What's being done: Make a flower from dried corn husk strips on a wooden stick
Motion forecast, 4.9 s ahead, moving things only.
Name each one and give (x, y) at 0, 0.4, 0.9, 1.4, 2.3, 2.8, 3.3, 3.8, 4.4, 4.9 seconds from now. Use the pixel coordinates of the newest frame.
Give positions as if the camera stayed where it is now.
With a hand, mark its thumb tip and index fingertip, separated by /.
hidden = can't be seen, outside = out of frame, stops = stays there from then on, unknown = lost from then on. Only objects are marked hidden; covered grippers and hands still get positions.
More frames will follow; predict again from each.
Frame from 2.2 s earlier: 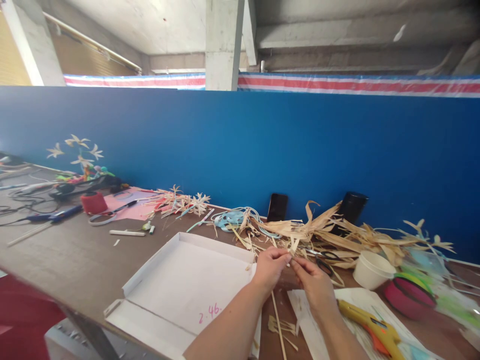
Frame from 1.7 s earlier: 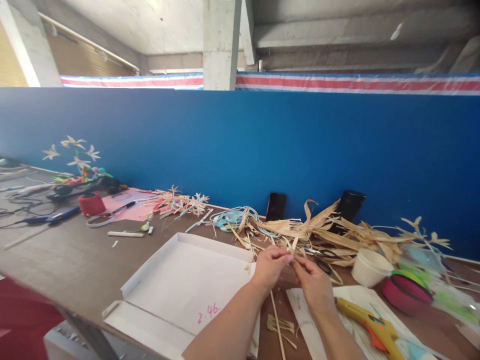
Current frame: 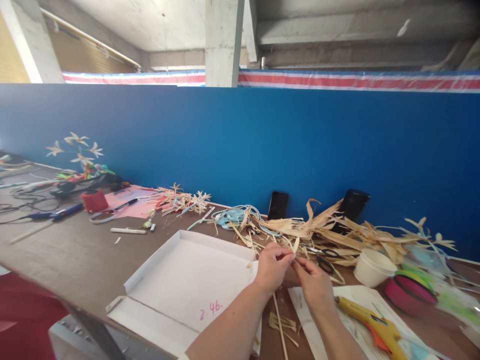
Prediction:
right hand: (293, 259)/(291, 256) (293, 259)/(291, 256) (292, 259)/(291, 258) (293, 260)/(292, 260) (293, 259)/(290, 259) (293, 260)/(291, 261) (295, 258)/(297, 250) (304, 254)/(303, 259) (298, 257)/(297, 265) (305, 252)/(303, 253)

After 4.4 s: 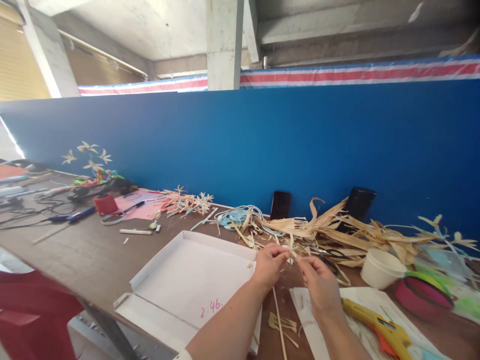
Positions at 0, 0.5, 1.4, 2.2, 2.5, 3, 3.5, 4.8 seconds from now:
corn husk flower on a stick: (292, 253) (292, 253) (291, 256) (292, 254) (296, 258) (297, 261) stops
left hand: (290, 253)/(291, 253) (289, 253)/(292, 253) (293, 257)/(296, 255) (292, 256)/(295, 258) (295, 261)/(296, 262) stops
right hand: (299, 257)/(299, 265) (306, 252)/(304, 253) (297, 260)/(295, 255) (309, 258)/(311, 252) (310, 252)/(304, 253) (304, 256)/(306, 263) stops

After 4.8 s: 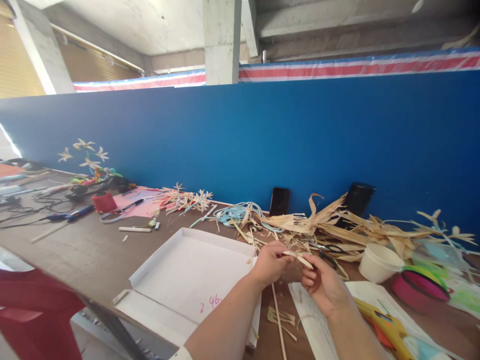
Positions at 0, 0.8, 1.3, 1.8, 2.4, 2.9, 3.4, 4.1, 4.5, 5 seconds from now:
corn husk flower on a stick: (299, 257) (298, 256) (298, 257) (297, 257) (297, 259) (299, 261) (298, 260) (296, 271) (295, 276) (297, 280)
left hand: (295, 257)/(297, 260) (293, 258)/(295, 261) (294, 257)/(297, 258) (294, 258)/(296, 261) (297, 261)/(298, 263) (297, 265)/(297, 268) (298, 263)/(297, 263) (294, 276)/(298, 276) (292, 280)/(296, 283) (292, 283)/(297, 284)
right hand: (303, 253)/(305, 257) (303, 252)/(304, 255) (304, 252)/(304, 255) (303, 252)/(305, 256) (302, 251)/(299, 253) (302, 254)/(302, 258) (309, 251)/(305, 246) (312, 255)/(301, 249) (305, 265)/(296, 262) (302, 270)/(297, 270)

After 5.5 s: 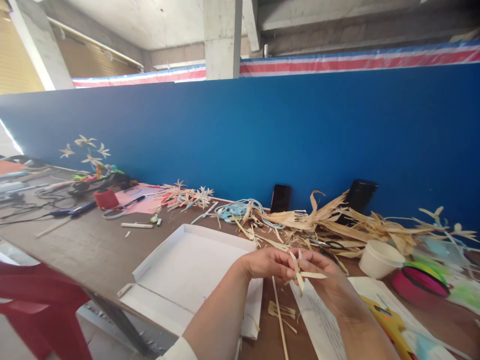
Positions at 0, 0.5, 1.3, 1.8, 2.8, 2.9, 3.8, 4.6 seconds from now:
corn husk flower on a stick: (299, 274) (301, 263) (300, 261) (300, 260) (299, 259) (299, 260) (299, 265) (290, 246)
left hand: (294, 276)/(299, 276) (296, 267)/(298, 263) (296, 264)/(299, 262) (297, 266)/(297, 258) (296, 261)/(295, 260) (297, 262)/(295, 260) (297, 266)/(295, 265) (291, 251)/(288, 252)
right hand: (303, 261)/(302, 265) (303, 255)/(302, 255) (304, 253)/(302, 254) (303, 253)/(303, 251) (304, 253)/(305, 255) (304, 252)/(305, 256) (303, 255)/(305, 260) (309, 247)/(308, 240)

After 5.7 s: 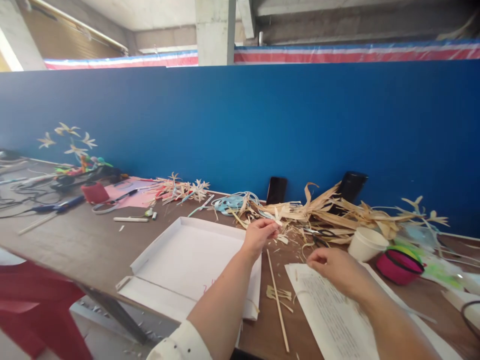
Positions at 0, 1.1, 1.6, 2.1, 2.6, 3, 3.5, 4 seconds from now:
corn husk flower on a stick: (278, 222) (274, 220) (283, 227) (283, 227) (286, 229) stops
left hand: (278, 224)/(279, 225) (273, 223)/(273, 225) (282, 229)/(280, 232) (281, 229)/(278, 231) (285, 232)/(282, 234) (286, 231)/(283, 234) stops
right hand: (312, 262)/(309, 266) (292, 225)/(292, 222) (298, 228)/(296, 222) (303, 226)/(307, 220) (294, 229)/(293, 229) (300, 228)/(298, 228) stops

